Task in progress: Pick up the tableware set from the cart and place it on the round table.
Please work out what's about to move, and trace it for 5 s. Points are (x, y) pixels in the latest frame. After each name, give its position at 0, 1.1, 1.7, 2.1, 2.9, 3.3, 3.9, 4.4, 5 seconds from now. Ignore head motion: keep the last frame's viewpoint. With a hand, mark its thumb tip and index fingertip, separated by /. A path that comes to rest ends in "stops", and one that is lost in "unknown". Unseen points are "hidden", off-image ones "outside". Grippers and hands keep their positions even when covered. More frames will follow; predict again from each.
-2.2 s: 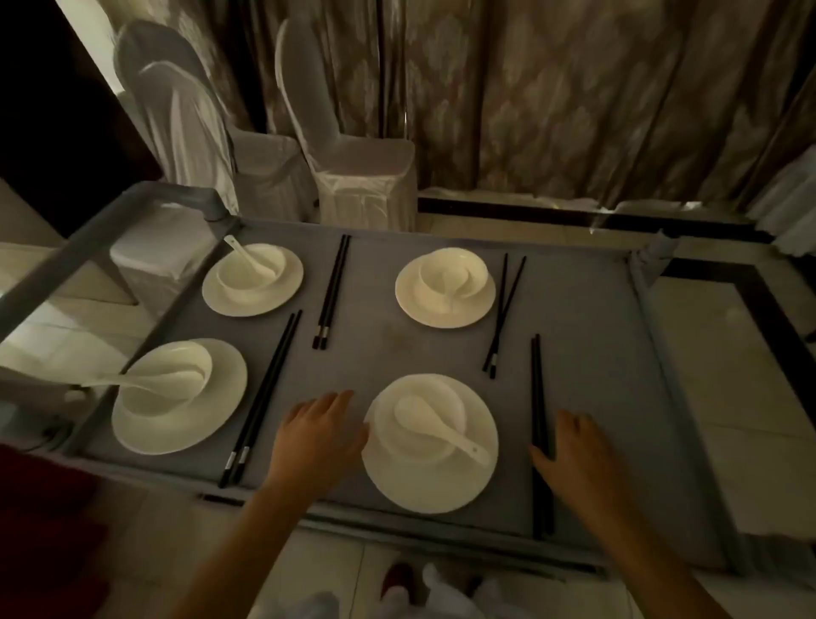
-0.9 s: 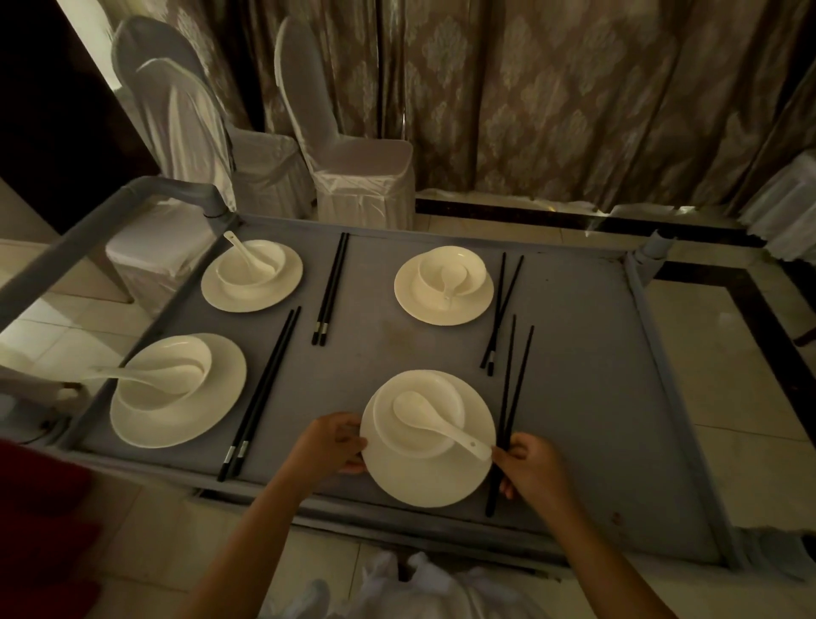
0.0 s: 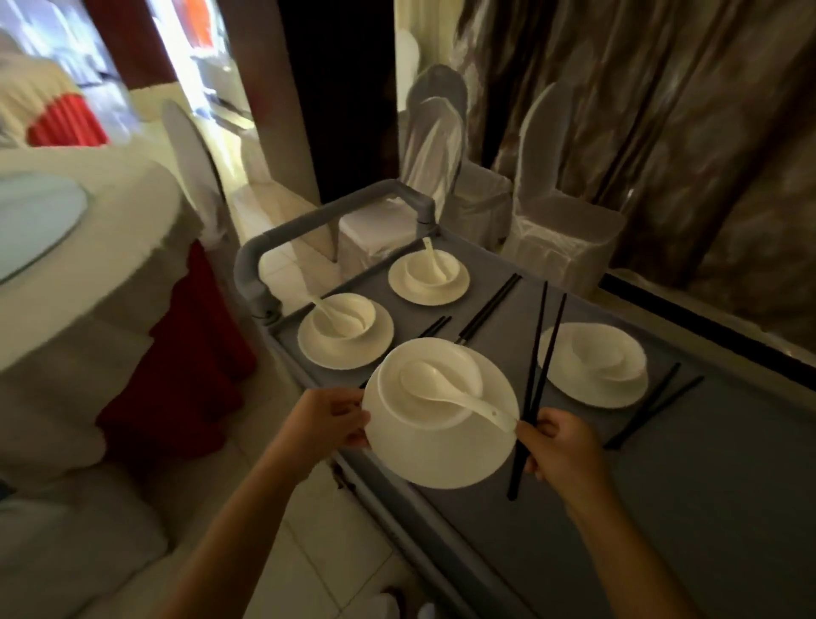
white plate with bowl and spoon: (439, 406) (27, 283) (75, 173) (104, 133) (145, 103) (122, 104) (122, 143) (136, 162) (139, 167)
pair of black chopsticks: (534, 393) (128, 251) (139, 152) (153, 119) (170, 87) (136, 88) (114, 135) (124, 162) (128, 163)
left hand: (370, 413)/(384, 397) outside (21, 184)/(25, 173) (64, 142)/(68, 131) (124, 115)/(125, 107) (109, 118)/(105, 110) (130, 157)/(120, 158) (149, 178)/(139, 175) (152, 186)/(143, 191)
right hand: (513, 423)/(517, 436) (121, 269)/(115, 272) (136, 165)/(135, 168) (152, 131)/(149, 129) (172, 97)/(174, 101) (142, 102)/(144, 100) (129, 145)/(133, 147) (140, 171)/(141, 167) (143, 171)/(144, 170)

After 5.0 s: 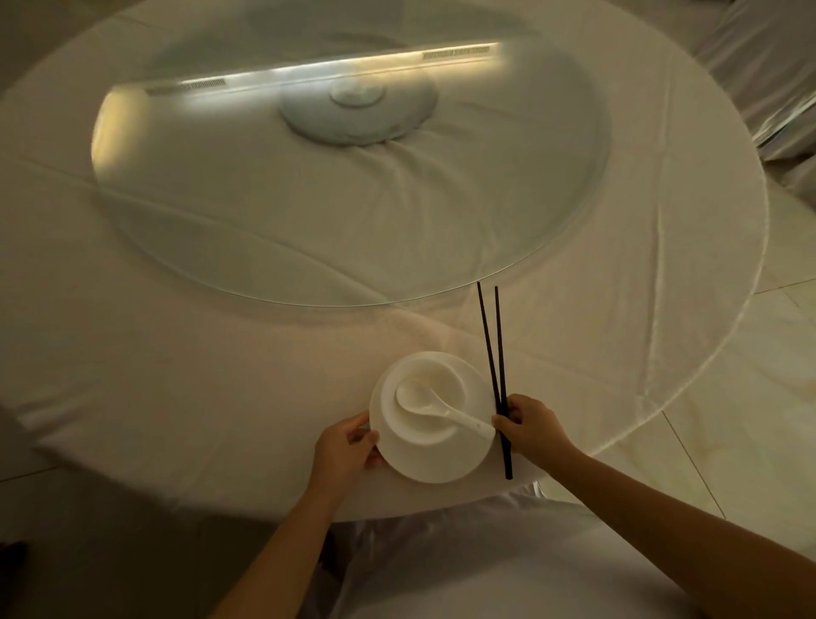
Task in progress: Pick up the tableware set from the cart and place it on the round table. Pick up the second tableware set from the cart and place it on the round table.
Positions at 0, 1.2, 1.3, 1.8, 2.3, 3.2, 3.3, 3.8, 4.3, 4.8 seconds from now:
pair of black chopsticks: (498, 382) (506, 391) (505, 390) (473, 337) stops
left hand: (374, 432)/(377, 409) (375, 431)/(374, 404) (376, 430)/(375, 404) (325, 422)/(322, 406) outside outside outside outside outside outside
right hand: (492, 415)/(496, 417) (522, 419)/(524, 415) (521, 419)/(525, 415) (454, 369)/(461, 358) outside outside outside outside outside outside

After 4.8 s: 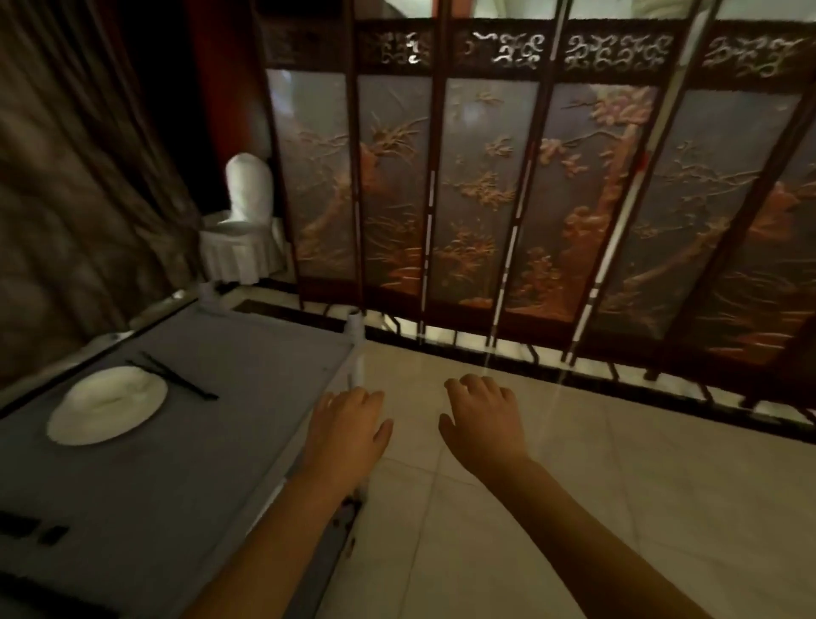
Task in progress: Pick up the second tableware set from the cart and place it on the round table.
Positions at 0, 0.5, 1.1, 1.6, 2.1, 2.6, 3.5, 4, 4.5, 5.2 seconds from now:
white plate with bowl and spoon: (107, 402) (107, 402) (107, 402) (107, 402) (117, 400) (117, 404) (7, 443) outside hidden hidden
pair of black chopsticks: (172, 375) (172, 375) (172, 375) (182, 377) (160, 367) (160, 372) (50, 386) outside outside hidden
left hand: (386, 427)/(377, 412) (239, 375)/(230, 373) (100, 416)/(75, 420) (94, 438)/(80, 454) (81, 450)/(83, 446) (88, 449)/(88, 442) outside outside unknown
right hand: (442, 406)/(447, 380) (280, 344)/(282, 330) (177, 366)/(177, 351) (181, 381)/(181, 380) (160, 377)/(170, 379) (159, 382)/(170, 381) (44, 402)/(75, 392) outside unknown

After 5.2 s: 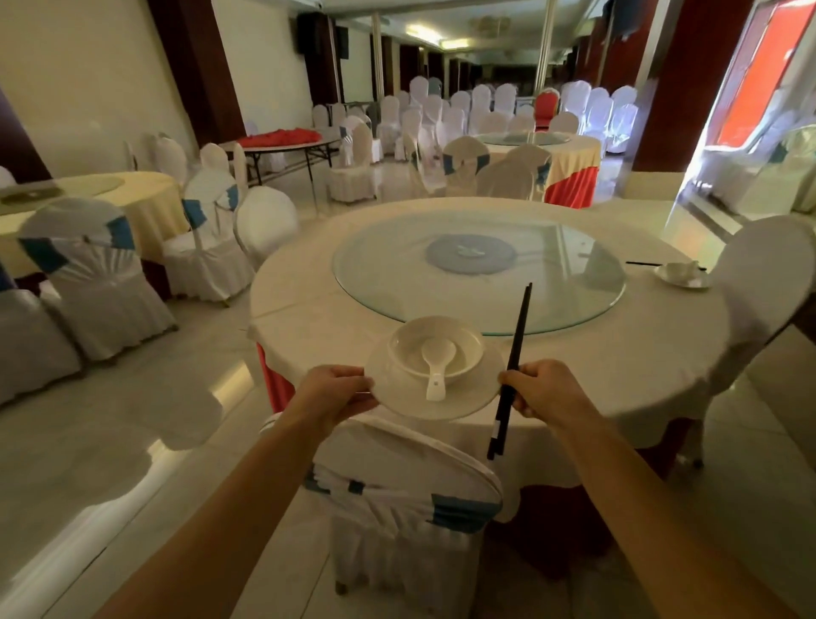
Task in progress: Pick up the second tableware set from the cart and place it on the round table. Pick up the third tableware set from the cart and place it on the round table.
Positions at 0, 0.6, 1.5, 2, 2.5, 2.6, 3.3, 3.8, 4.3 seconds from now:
white plate with bowl and spoon: (433, 366) (418, 350) (416, 379) (416, 379) (417, 380) (417, 380) (425, 376) stops
pair of black chopsticks: (511, 373) (461, 356) (453, 382) (464, 384) stops
left hand: (372, 385)/(371, 377) (377, 348)/(383, 345) (382, 373)/(386, 369) (382, 374)/(384, 369) (383, 374)/(385, 370) (383, 374)/(385, 370) (381, 353)/(380, 355) (503, 331)/(506, 320) outside
right hand: (499, 374)/(496, 388) (452, 359)/(450, 362) (444, 382)/(444, 387) (459, 391)/(461, 386) (457, 390)/(461, 387) (457, 389)/(460, 386) (457, 367)/(469, 369) (530, 344)/(548, 336) outside

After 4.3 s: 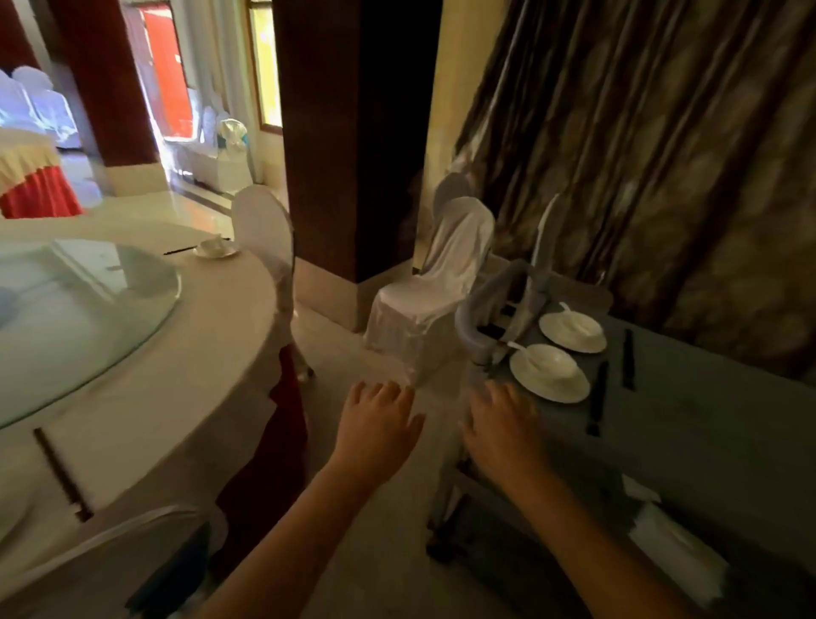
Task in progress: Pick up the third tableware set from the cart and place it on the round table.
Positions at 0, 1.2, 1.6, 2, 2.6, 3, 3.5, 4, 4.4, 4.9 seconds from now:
white plate with bowl and spoon: (549, 370) (549, 370) (549, 370) (549, 370) (552, 369) (553, 368) (558, 343) (496, 353) (330, 618) hidden
pair of black chopsticks: (598, 397) (598, 397) (596, 398) (599, 398) (590, 369) (585, 368) (589, 338) (515, 334) (364, 498) outside
left hand: (429, 413)/(416, 389) (536, 376)/(520, 372) (523, 378)/(516, 376) (516, 378)/(514, 374) (517, 380)/(517, 379) (519, 378)/(521, 377) (520, 357)/(529, 352) (452, 391)/(458, 381) outside unknown
right hand: (461, 412)/(467, 382) (588, 395)/(601, 382) (588, 401)/(595, 404) (592, 402)/(601, 402) (589, 376)/(593, 382) (582, 375)/(591, 378) (585, 347)/(594, 353) (508, 349)/(515, 354) (347, 538)/(365, 543) outside

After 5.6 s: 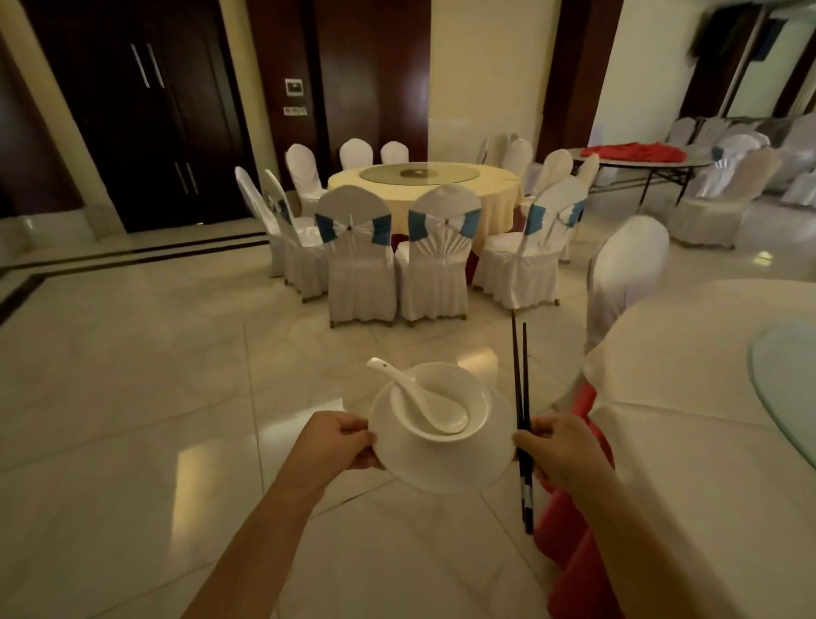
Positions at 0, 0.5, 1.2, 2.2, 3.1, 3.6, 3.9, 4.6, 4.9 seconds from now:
white plate with bowl and spoon: (442, 422) (442, 286) (499, 218) (582, 188) (704, 207) (711, 264) (706, 289) (699, 297) (699, 299)
pair of black chopsticks: (524, 424) (495, 301) (534, 227) (607, 199) (707, 211) (703, 265) (695, 292) (688, 299) (687, 304)
left hand: (369, 430)/(386, 424) (400, 298)/(410, 293) (472, 227)/(478, 224) (567, 189)/(570, 187) (697, 199)/(699, 197) (715, 252)/(718, 257) (713, 278)/(715, 283) (707, 288)/(711, 293) (706, 288)/(710, 293)
right hand: (508, 427)/(508, 436) (486, 306)/(486, 307) (527, 229)/(527, 230) (604, 200)/(601, 201) (701, 213)/(700, 214) (695, 264)/(690, 267) (688, 290)/(681, 292) (681, 300)/(674, 294) (681, 302)/(674, 300)

